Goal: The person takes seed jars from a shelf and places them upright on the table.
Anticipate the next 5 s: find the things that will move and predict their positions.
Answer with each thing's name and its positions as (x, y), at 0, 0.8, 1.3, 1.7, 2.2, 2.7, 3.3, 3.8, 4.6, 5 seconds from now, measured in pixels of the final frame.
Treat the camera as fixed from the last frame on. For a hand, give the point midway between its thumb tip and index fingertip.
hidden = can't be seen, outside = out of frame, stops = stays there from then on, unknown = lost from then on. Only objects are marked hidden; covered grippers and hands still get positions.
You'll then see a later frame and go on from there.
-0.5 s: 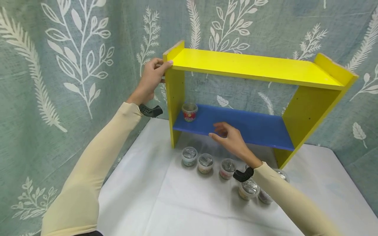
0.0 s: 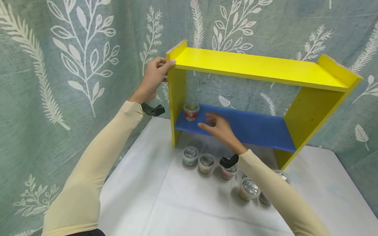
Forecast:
clear seed jar with red label: (191, 111) (191, 111) (191, 111) (192, 112) (193, 114) (195, 116) (200, 120) (206, 124) (213, 133) (217, 140)
right hand: (195, 119) (188, 108) (185, 107) (186, 109) (187, 107) (189, 110) (195, 115) (200, 119) (207, 129) (211, 136)

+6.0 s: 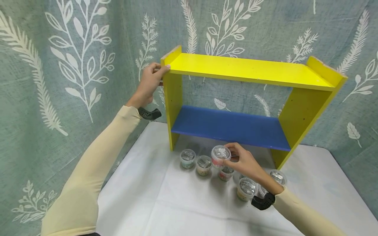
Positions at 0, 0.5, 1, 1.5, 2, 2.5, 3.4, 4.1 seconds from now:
clear seed jar with red label: (220, 157) (223, 164) (226, 171) (227, 180) (227, 185) stops
right hand: (215, 153) (218, 161) (221, 169) (221, 176) (221, 182) (220, 182) (220, 185) (227, 177)

